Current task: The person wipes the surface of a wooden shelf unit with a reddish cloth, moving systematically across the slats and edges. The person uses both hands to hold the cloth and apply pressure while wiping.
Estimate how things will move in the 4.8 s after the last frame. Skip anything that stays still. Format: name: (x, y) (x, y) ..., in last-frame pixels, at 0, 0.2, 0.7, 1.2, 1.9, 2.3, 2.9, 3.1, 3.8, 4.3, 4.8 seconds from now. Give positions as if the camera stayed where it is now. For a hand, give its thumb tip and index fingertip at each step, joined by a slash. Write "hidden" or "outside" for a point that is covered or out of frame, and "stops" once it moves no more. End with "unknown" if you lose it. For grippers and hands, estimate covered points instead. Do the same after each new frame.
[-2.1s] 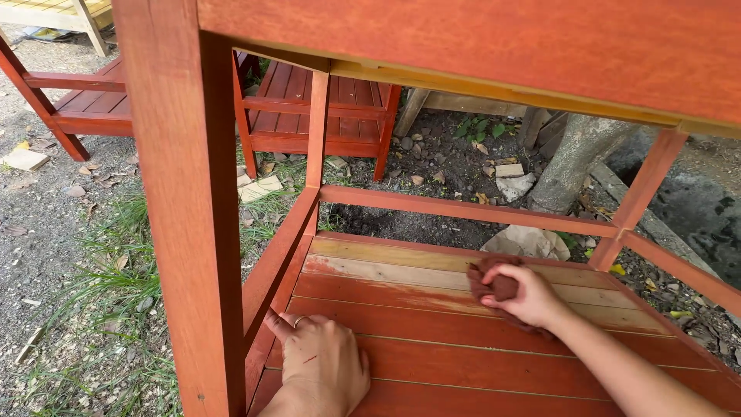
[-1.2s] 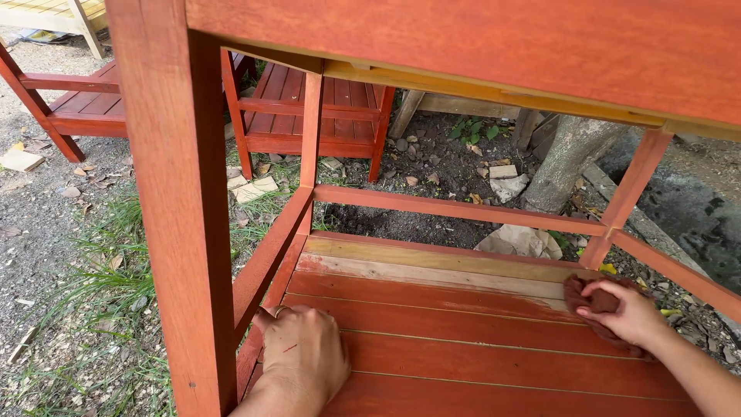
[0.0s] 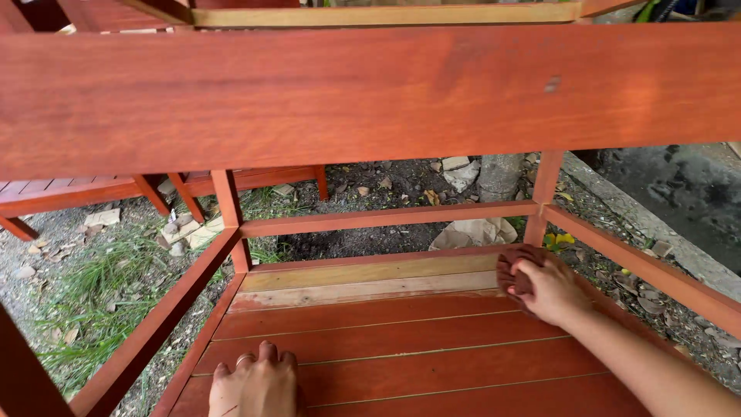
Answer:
reddish-brown cloth: (518, 271) (574, 276) (377, 282) (388, 327) (376, 250) (417, 298) (526, 291) (441, 293) (529, 289) (531, 266) (486, 277)
left hand: (291, 393)/(284, 368) (272, 391)/(268, 365) (294, 357)/(301, 322) (406, 348)/(381, 291) (379, 253)/(375, 220) (422, 326)/(425, 294) (525, 307)/(528, 296) (438, 308)/(440, 300) (519, 312)/(524, 301) (585, 295)/(586, 283) (470, 296)/(481, 294)
right hand: (511, 291)/(516, 271) (561, 286)/(573, 269) (370, 309)/(371, 282) (375, 263)/(371, 244) (450, 238)/(447, 230) (527, 270)/(529, 263) (564, 282)/(556, 268) (576, 290)/(562, 279) (606, 248)/(590, 225) (609, 242)/(598, 224) (592, 241)/(585, 230)

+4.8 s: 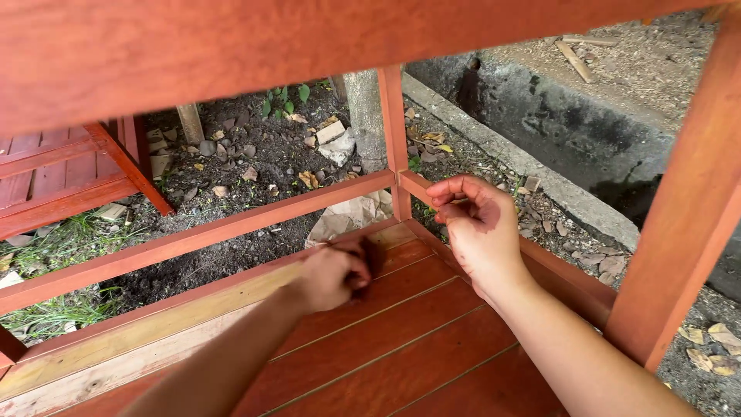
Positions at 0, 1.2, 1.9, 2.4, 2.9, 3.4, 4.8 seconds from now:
reddish-brown cloth: (364, 262) (410, 224) (394, 234) (410, 235) (416, 229) (403, 233) (397, 213)
left hand: (350, 288)/(362, 281) (418, 233)/(413, 214) (392, 250)/(398, 234) (407, 248)/(414, 231) (407, 244)/(416, 234) (387, 245)/(402, 237) (394, 232)/(407, 220)
right hand: (441, 207)/(432, 195) (442, 219)/(434, 205) (451, 216)/(445, 200) (462, 209)/(456, 193) (462, 213)/(461, 192) (461, 213)/(461, 194) (464, 205)/(458, 193)

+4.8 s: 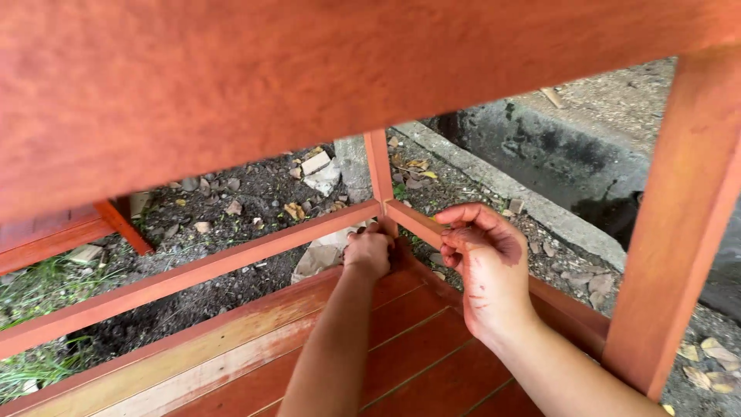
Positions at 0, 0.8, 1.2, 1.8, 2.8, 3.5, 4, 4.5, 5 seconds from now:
reddish-brown cloth: (384, 241) (240, 320) (357, 278) (245, 346) (153, 386) (296, 293) outside (286, 310) outside
left hand: (383, 261)/(395, 248) (235, 333)/(243, 318) (350, 296)/(363, 287) (219, 378)/(247, 355) (135, 414)/(154, 394) outside outside outside outside
right hand: (450, 233)/(444, 221) (431, 222)/(428, 209) (415, 243)/(410, 231) (401, 189)/(397, 176) (316, 258)/(301, 244) (308, 324)/(284, 264) outside (305, 328)/(276, 302) outside

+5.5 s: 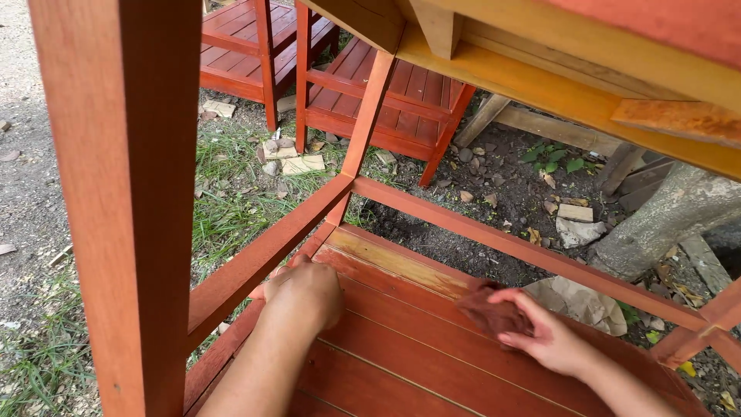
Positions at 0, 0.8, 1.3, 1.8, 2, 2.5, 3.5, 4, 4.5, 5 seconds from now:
reddish-brown cloth: (496, 313) (322, 241) (315, 240) (432, 299) (444, 311) (403, 285) (356, 251) (366, 253) (557, 345) (393, 263)
left hand: (317, 306)/(319, 276) (314, 298)/(313, 284) (310, 298)/(323, 285) (315, 303)/(309, 296) (316, 307)/(309, 301) (321, 307)/(316, 299) (322, 304)/(318, 291) (319, 305)/(315, 294) (313, 307)/(307, 291) (318, 301)/(314, 286)
right hand: (500, 338)/(489, 302) (334, 254)/(318, 234) (338, 264)/(318, 250) (429, 296)/(411, 279) (405, 300)/(410, 273) (376, 259)/(374, 244) (361, 254)/(352, 245) (363, 257)/(363, 241) (536, 333)/(532, 320) (380, 251)/(380, 248)

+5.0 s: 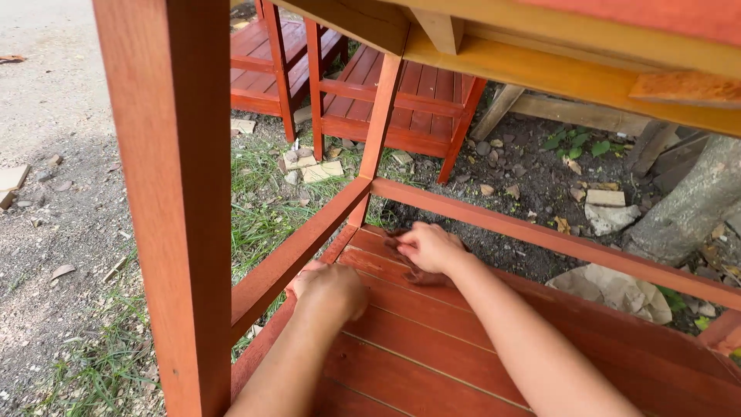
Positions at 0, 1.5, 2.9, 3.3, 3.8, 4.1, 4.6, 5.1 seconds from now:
reddish-brown cloth: (417, 262) (493, 288) (651, 334) (606, 332) (373, 253) (514, 311) (392, 250) (388, 250)
left hand: (345, 302)/(341, 288) (335, 305)/(332, 289) (320, 298)/(325, 281) (324, 290)/(327, 272) (334, 285)/(334, 267) (333, 283)/(331, 265) (338, 281)/(334, 261) (337, 278)/(329, 257)
right hand: (403, 250)/(402, 248) (464, 270)/(454, 260) (646, 327)/(646, 322) (566, 305)/(570, 294) (362, 262)/(359, 257) (491, 307)/(486, 295) (345, 252)/(342, 244) (349, 251)/(355, 242)

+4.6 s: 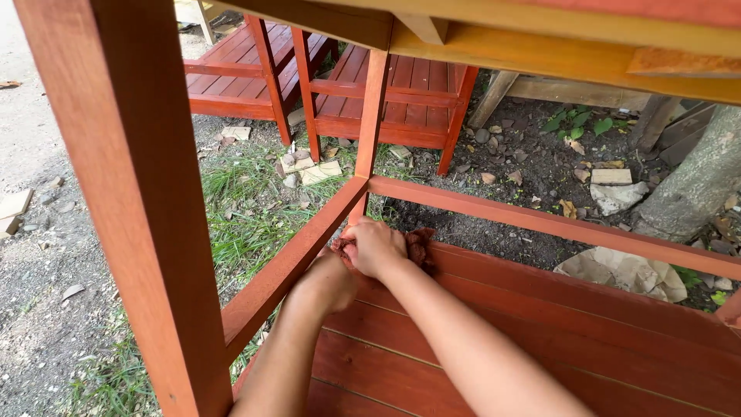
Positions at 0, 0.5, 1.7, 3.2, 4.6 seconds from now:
reddish-brown cloth: (394, 247) (390, 247) (398, 245) (706, 336) (372, 264)
left hand: (342, 282)/(337, 262) (340, 279)/(332, 259) (341, 274)/(324, 256) (408, 347)/(415, 296) (379, 380)/(379, 338)
right hand: (347, 252)/(344, 244) (351, 250)/(357, 241) (336, 258)/(340, 249) (702, 341)/(706, 332) (378, 279)/(382, 254)

